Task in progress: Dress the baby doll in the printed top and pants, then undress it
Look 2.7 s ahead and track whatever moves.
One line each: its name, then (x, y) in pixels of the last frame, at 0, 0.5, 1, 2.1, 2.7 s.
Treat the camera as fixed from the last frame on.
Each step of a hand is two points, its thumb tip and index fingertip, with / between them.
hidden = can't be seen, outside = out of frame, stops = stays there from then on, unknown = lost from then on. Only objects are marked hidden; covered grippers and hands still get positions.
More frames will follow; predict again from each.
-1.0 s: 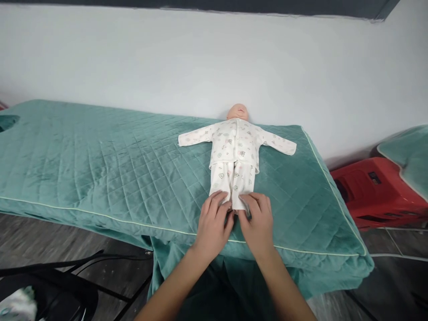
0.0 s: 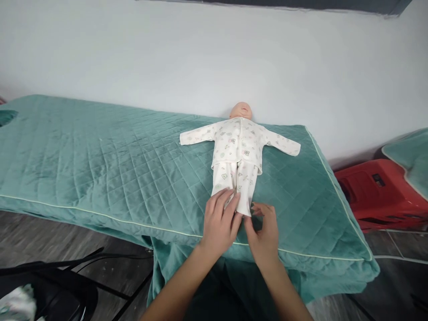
left hand: (237, 213)/(241, 196) (216, 209)/(219, 202) (214, 215)/(219, 210) (217, 216)/(218, 216) (211, 223)/(212, 216)
right hand: (249, 214)/(251, 206) (249, 223)/(254, 213) (231, 211)/(227, 209) (231, 215)/(228, 214) (243, 230)/(248, 212)

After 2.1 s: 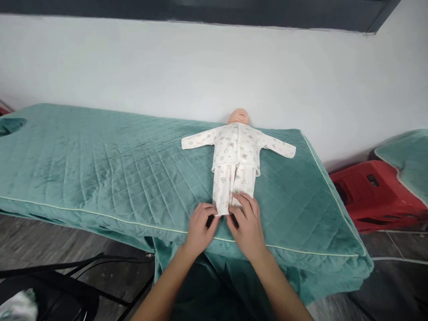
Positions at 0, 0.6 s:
left hand: (218, 215)/(218, 215) (212, 222)/(213, 215)
right hand: (230, 214)/(227, 213) (242, 228)/(247, 210)

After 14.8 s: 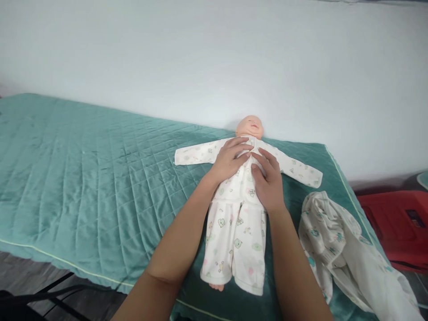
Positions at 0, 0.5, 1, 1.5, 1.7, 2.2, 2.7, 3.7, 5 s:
left hand: (249, 154)/(254, 151) (246, 153)/(254, 150) (244, 154)/(254, 154) (245, 164)/(251, 168) (245, 171)/(251, 169) (246, 172)/(251, 170) (246, 173)/(250, 170) (248, 175)/(249, 172) (248, 177)/(248, 174)
right hand: (255, 166)/(251, 155) (254, 166)/(252, 156) (257, 165)/(257, 159) (277, 160)/(277, 165) (269, 162)/(270, 164) (259, 169)/(260, 171) (257, 173)/(255, 176) (254, 176)/(251, 176) (253, 175)/(251, 176)

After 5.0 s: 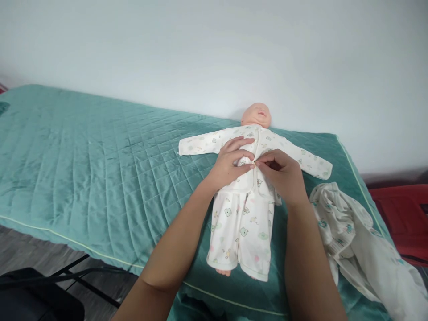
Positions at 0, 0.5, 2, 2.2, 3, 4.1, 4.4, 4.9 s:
baby doll: (256, 115) (256, 115) (256, 115) (256, 115) (256, 115) (254, 116) (256, 116) (271, 116)
white printed baby top: (254, 164) (254, 164) (248, 158) (247, 159) (247, 160) (242, 161) (237, 164) (233, 165)
left hand: (254, 166)/(254, 163) (250, 164)/(256, 162) (209, 151)/(212, 141) unknown
right hand: (259, 164)/(258, 165) (259, 161)/(260, 163) (283, 159)/(286, 156) (301, 161)/(303, 155) (281, 157)/(282, 141) (213, 142)/(212, 139) (214, 143)/(214, 138) (229, 136)/(227, 132)

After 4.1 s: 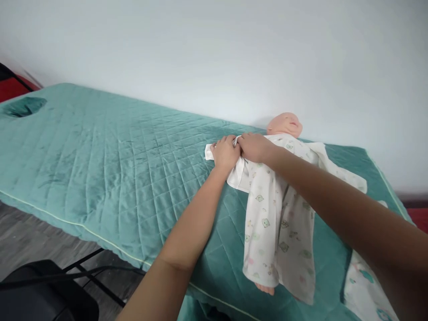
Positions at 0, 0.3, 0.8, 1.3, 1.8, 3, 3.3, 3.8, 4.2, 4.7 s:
baby doll: (285, 125) (287, 125) (307, 126) (296, 129) (291, 127) (281, 126) (270, 125) (267, 120) (259, 115) (266, 125)
white printed baby top: (271, 169) (266, 172) (260, 172) (256, 172) (274, 173) (293, 172) (295, 176) (297, 175) (298, 177) (295, 181)
left hand: (236, 143)/(237, 139) (236, 145)/(239, 138) (227, 148)/(233, 142) (234, 150)/(237, 135) (234, 150)/(237, 141) (316, 162)/(315, 158) (307, 162)/(308, 158) (316, 153)/(312, 150) (307, 145)/(310, 141) (312, 161)/(314, 155)
right hand: (242, 148)/(239, 145) (242, 149)/(241, 144) (262, 144)/(257, 139) (250, 148)/(246, 139) (313, 149)/(312, 141) (329, 161)/(320, 162) (330, 162)/(320, 162) (333, 161)/(324, 160) (335, 161)/(330, 154) (347, 162)/(351, 154)

